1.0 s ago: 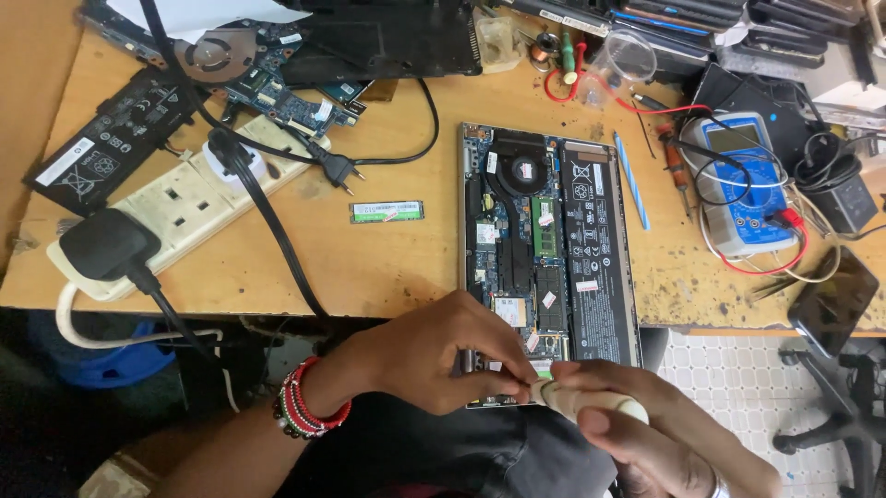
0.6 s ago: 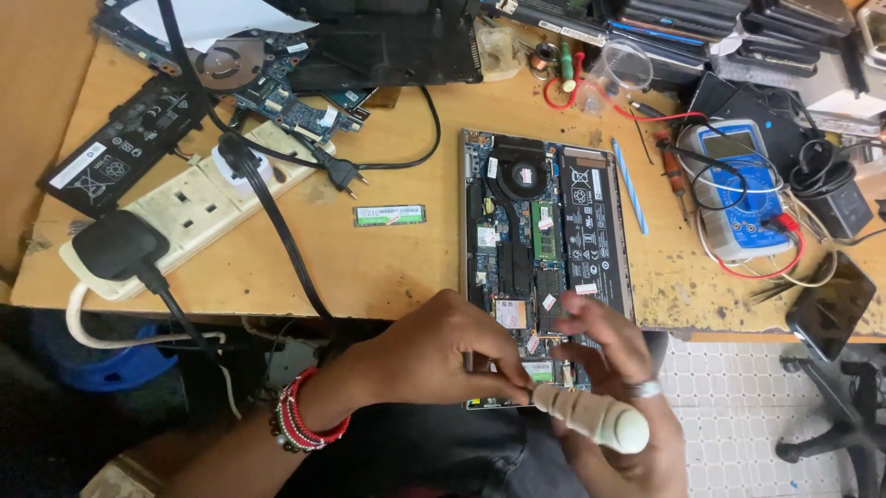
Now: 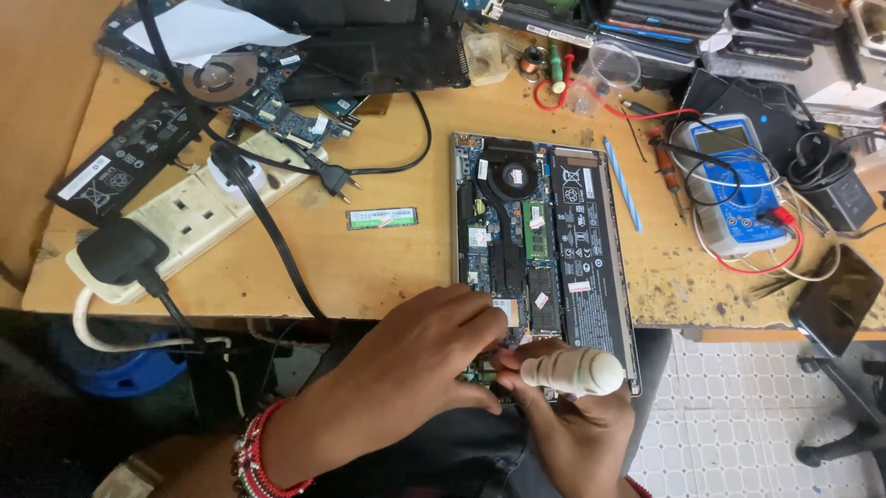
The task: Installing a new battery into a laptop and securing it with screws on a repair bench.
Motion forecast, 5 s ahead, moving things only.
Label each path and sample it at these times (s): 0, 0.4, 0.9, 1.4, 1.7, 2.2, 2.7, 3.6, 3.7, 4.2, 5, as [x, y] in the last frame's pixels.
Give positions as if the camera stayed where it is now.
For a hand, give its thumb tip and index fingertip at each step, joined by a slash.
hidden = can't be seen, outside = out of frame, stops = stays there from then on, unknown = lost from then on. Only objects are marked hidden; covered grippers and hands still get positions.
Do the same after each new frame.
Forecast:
screwdriver with white taped handle: [554, 369] [580, 365] [743, 422] [752, 404] [752, 406] [747, 397] [764, 400] [753, 408] [751, 407] [750, 395] [744, 383]
SSD stick with green and white label: [519, 365] [520, 366] [521, 368] [512, 340] [408, 263] stops
SSD stick with green and white label: [382, 217] [382, 217] [382, 217] [382, 217] [382, 217] [382, 217] [431, 247] [514, 367] stops
left hand: [501, 413]/[484, 357] [500, 398]/[488, 357] [511, 391]/[501, 355] [499, 357]/[483, 327] [398, 281]/[381, 261] [354, 207]/[356, 221] [412, 255]/[399, 245] [508, 370]/[490, 369] [506, 369]/[491, 367] [509, 362]/[494, 364] [496, 367]/[496, 363]
right hand: [506, 375]/[510, 367] [512, 374]/[513, 341] [627, 397]/[635, 361] [662, 389]/[666, 353] [666, 391]/[671, 357] [664, 385]/[663, 351] [678, 382]/[680, 355] [669, 388]/[673, 368] [669, 388]/[674, 365] [676, 374]/[685, 352] [678, 369]/[679, 346]

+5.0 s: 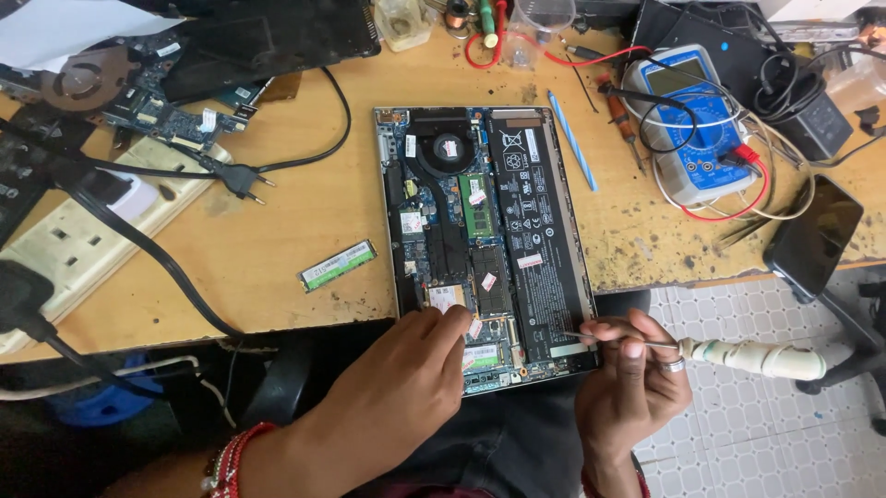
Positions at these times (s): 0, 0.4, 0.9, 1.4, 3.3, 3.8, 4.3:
screwdriver with white taped handle: [703, 350] [703, 354] [707, 351] [564, 380] [462, 372] [440, 369] [483, 363]
SSD stick with green and white label: [469, 358] [469, 359] [468, 361] [444, 373] hidden hidden hidden
left hand: [443, 365]/[444, 360] [448, 361]/[437, 367] [464, 376]/[434, 369] [436, 405]/[443, 376] [414, 399]/[396, 369] unknown
right hand: [635, 343]/[637, 317] [635, 344]/[636, 318] [631, 340]/[637, 313] [473, 375]/[475, 365] [402, 378]/[414, 351] [427, 368]/[419, 357] [428, 379]/[428, 357]

